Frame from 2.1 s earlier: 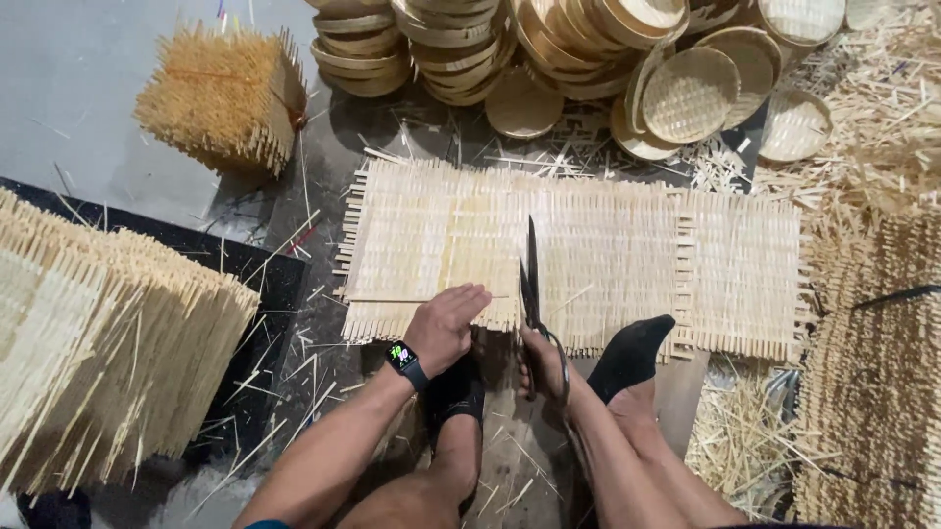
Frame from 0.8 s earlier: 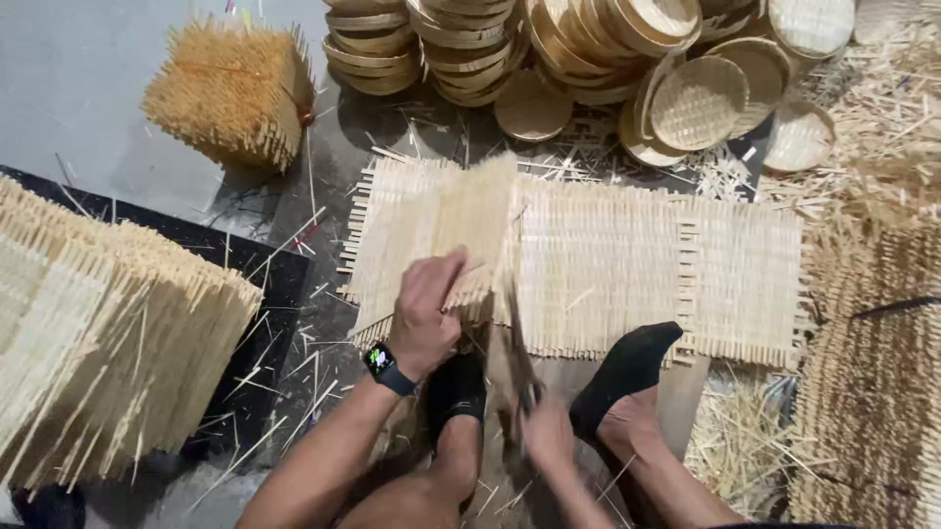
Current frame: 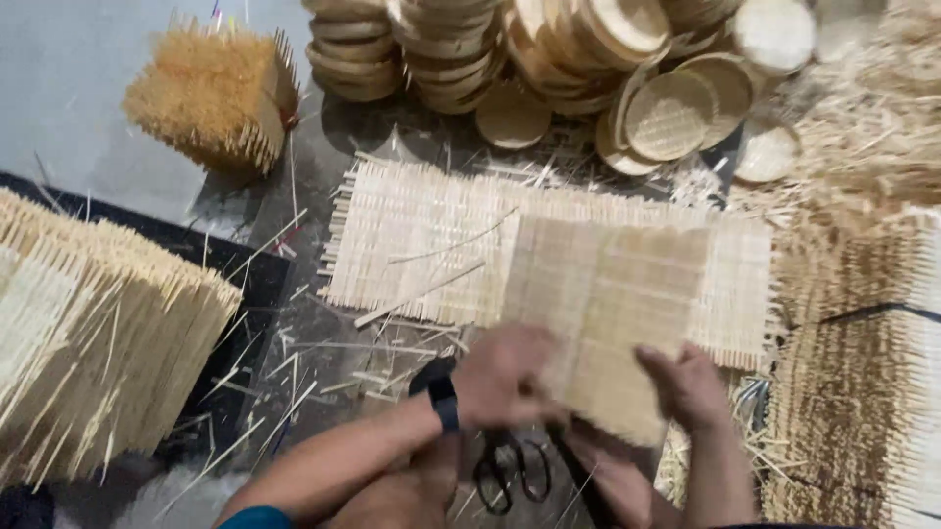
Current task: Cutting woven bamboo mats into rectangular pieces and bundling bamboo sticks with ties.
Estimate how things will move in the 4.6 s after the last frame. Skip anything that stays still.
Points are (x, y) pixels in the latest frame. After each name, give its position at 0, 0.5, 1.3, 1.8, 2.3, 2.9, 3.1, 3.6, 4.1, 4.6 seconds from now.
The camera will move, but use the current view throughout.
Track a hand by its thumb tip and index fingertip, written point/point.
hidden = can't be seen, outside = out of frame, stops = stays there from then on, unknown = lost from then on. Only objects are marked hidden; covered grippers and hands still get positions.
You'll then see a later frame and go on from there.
square woven bamboo piece: (606, 316) (586, 279) (503, 202) outside (1, 310) stops
long woven bamboo mat: (478, 250) (478, 250) (478, 250) (478, 250) (478, 250) (550, 262) (540, 262) (540, 265) (658, 260) (620, 250)
left hand: (555, 412)/(569, 355) (503, 283)/(500, 290) (439, 266)/(421, 230) outside/(0, 310) (94, 348)/(120, 339) (350, 287)/(329, 287) (337, 285)/(332, 289) (373, 281)/(358, 251) (459, 366)/(460, 333) (384, 279)/(371, 270)
right hand: (641, 344)/(643, 348) (635, 286)/(638, 285) (685, 339)/(701, 339) unknown

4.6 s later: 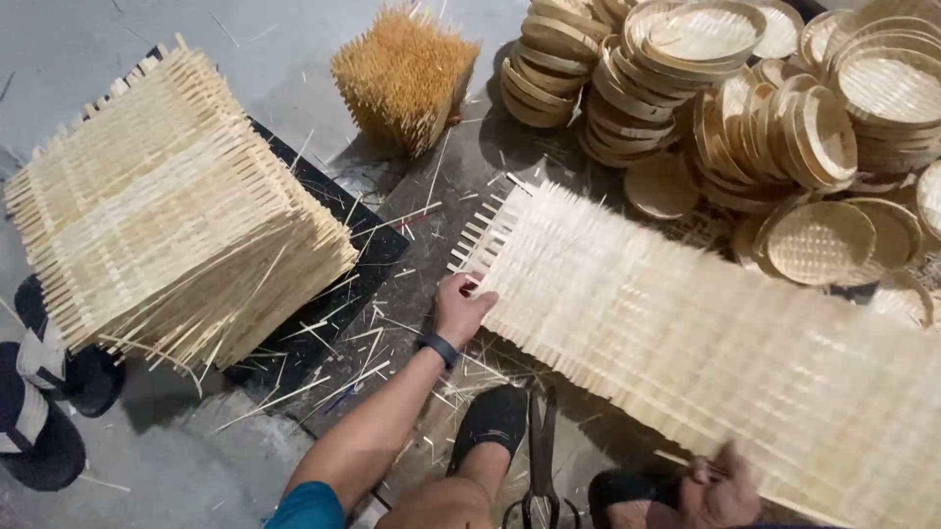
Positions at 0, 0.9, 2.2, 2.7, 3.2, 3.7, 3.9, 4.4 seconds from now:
large black scissors: (540, 473) (540, 473) (538, 465) (548, 509) (559, 410) (551, 416) (552, 418) (562, 390)
thin bamboo measuring stick: hidden (629, 456) (520, 322) (533, 330) (535, 331) (546, 323) stops
long woven bamboo mat: (720, 353) (656, 338) (663, 334) (659, 335) (662, 344) (659, 344) (651, 345) (653, 355)
left hand: (497, 293)/(486, 279) (463, 296)/(451, 281) (496, 307)/(489, 300) (497, 306)/(490, 296) (490, 311)/(484, 300) (507, 323)/(517, 321) (528, 338)/(529, 343) (525, 345)/(527, 344)
right hand: (745, 448)/(737, 435) (665, 411)/(662, 421) (542, 477)/(562, 459) outside (541, 421)/(523, 433) (533, 430)/(525, 446) (535, 431)/(527, 450) (545, 402)/(541, 413)

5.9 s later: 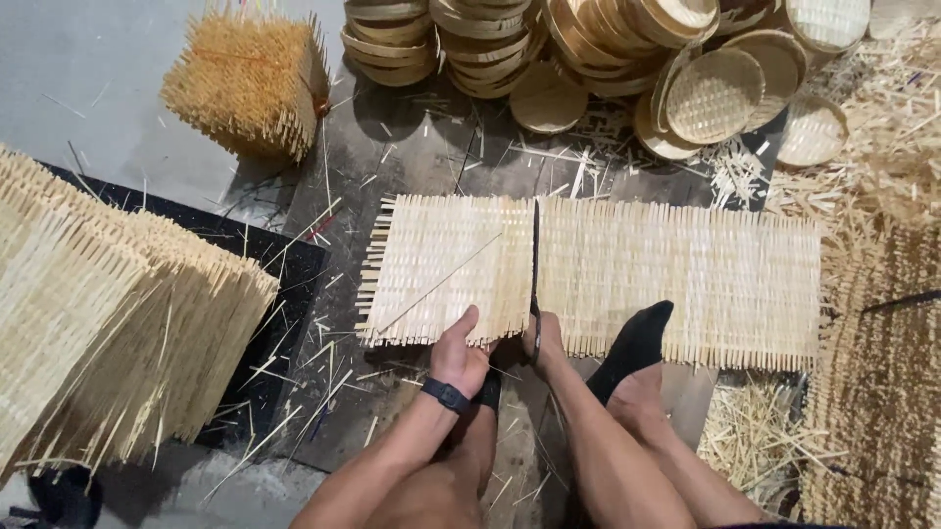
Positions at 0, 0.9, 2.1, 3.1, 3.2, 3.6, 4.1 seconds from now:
large black scissors: (535, 287) (535, 454) stops
thin bamboo measuring stick: (437, 287) (405, 281) (572, 405) (626, 455) (629, 455) (603, 417) (422, 309)
long woven bamboo mat: (617, 279) (677, 306) (677, 306) (699, 289) (713, 278) (569, 260) (533, 288)
square woven bamboo piece: (453, 269) (420, 270) (25, 308) (107, 311) stops
left hand: (471, 309)/(483, 306) (416, 343)/(423, 330) outside (569, 294)/(560, 278) (586, 285)/(580, 263) (417, 266)/(411, 236) (404, 313)/(397, 275)
right hand: (523, 309)/(522, 327) (589, 369)/(636, 334) (584, 432)/(591, 432) (614, 466)/(616, 464) (614, 469)/(616, 463) (620, 452)/(619, 443) (470, 317)/(468, 307)

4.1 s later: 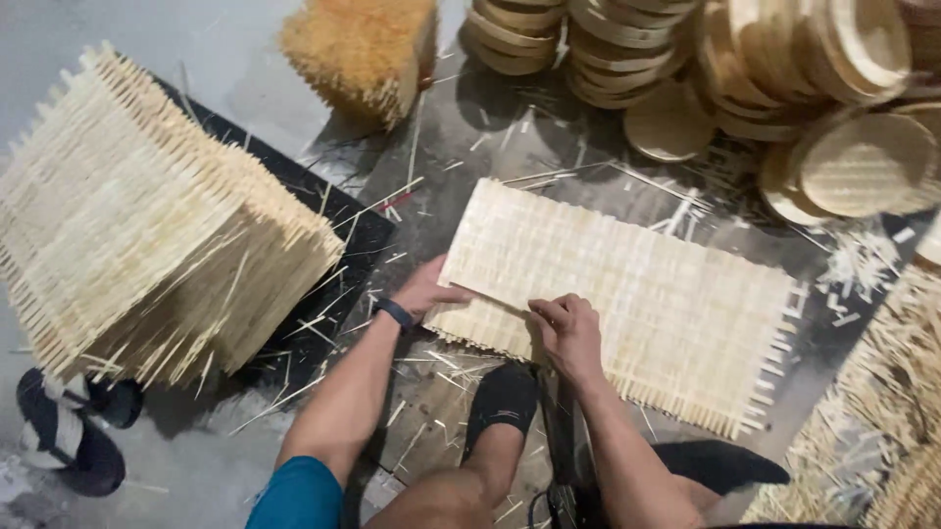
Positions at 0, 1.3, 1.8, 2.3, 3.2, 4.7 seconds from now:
large black scissors: (557, 470) (568, 464) (558, 461) (565, 416) (571, 399) (614, 287)
thin bamboo measuring stick: (497, 300) (534, 308) (532, 312) (534, 316) (513, 326) (508, 321)
long woven bamboo mat: (610, 306) (613, 294) (609, 302) (611, 307) (614, 307) (716, 329)
left hand: (466, 295)/(467, 256) (476, 282)/(478, 251) (469, 279)/(472, 251) (464, 291)/(469, 262) (535, 349)/(559, 320) (545, 336)/(571, 315)
right hand: (535, 318)/(535, 307) (580, 526)/(597, 499) (545, 470)/(531, 496) (549, 427)/(526, 439) (551, 410)/(545, 435) (589, 313)/(579, 341)

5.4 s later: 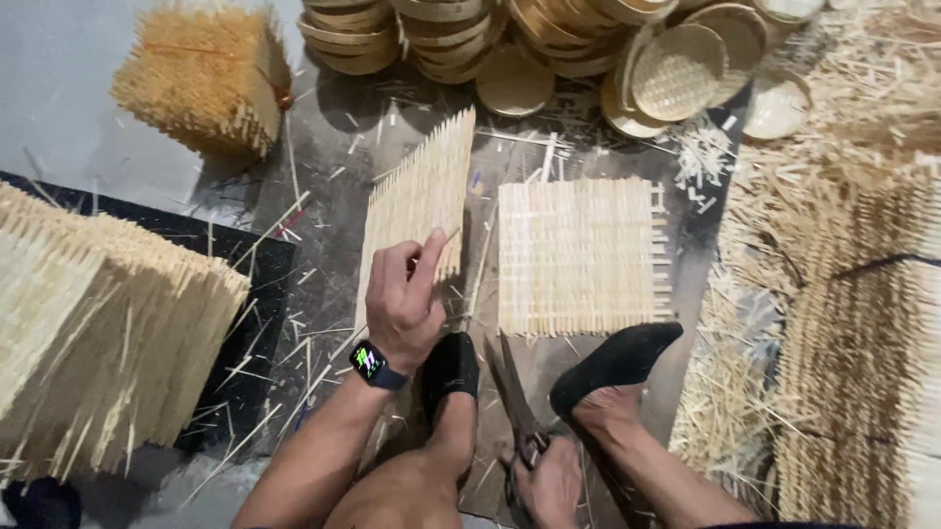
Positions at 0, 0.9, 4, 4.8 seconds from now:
square woven bamboo piece: (419, 217) (579, 272) outside outside
thin black tie strap: hidden hidden (104, 494) outside
left hand: (423, 284)/(442, 236) (503, 284)/(497, 281) (95, 498)/(96, 503) outside
right hand: (545, 366)/(532, 377) (628, 276)/(633, 276) (373, 308)/(387, 299) (255, 194)/(258, 204)

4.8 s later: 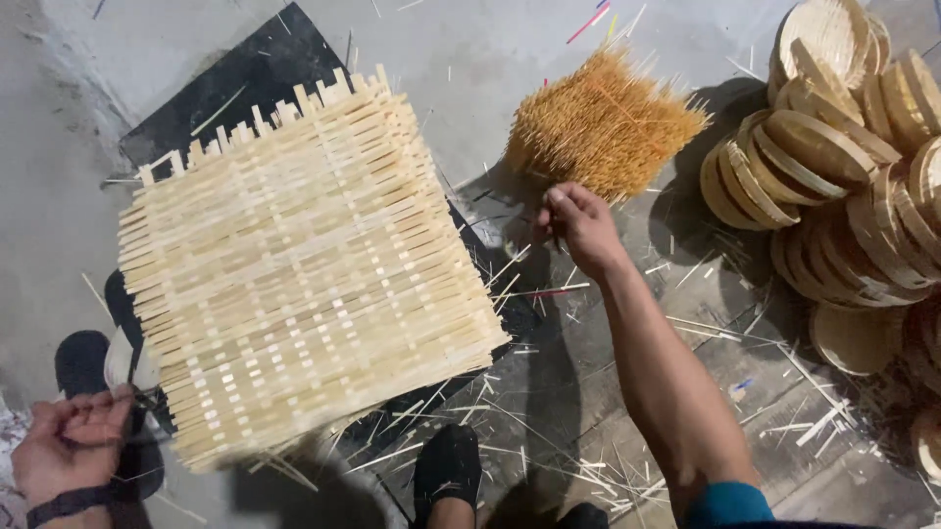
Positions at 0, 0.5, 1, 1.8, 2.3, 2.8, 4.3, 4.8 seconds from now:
thin black tie strap: (147, 400) (518, 230) (512, 222) (342, 275) (324, 278) (308, 277) (310, 296) (322, 291)
right hand: (547, 204)/(540, 212) (586, 174)/(576, 181) (561, 184)/(545, 184) (503, 199)/(490, 208) (641, 154)/(625, 166) (469, 192)/(456, 186) (532, 203)/(530, 230) (570, 113)/(568, 165)

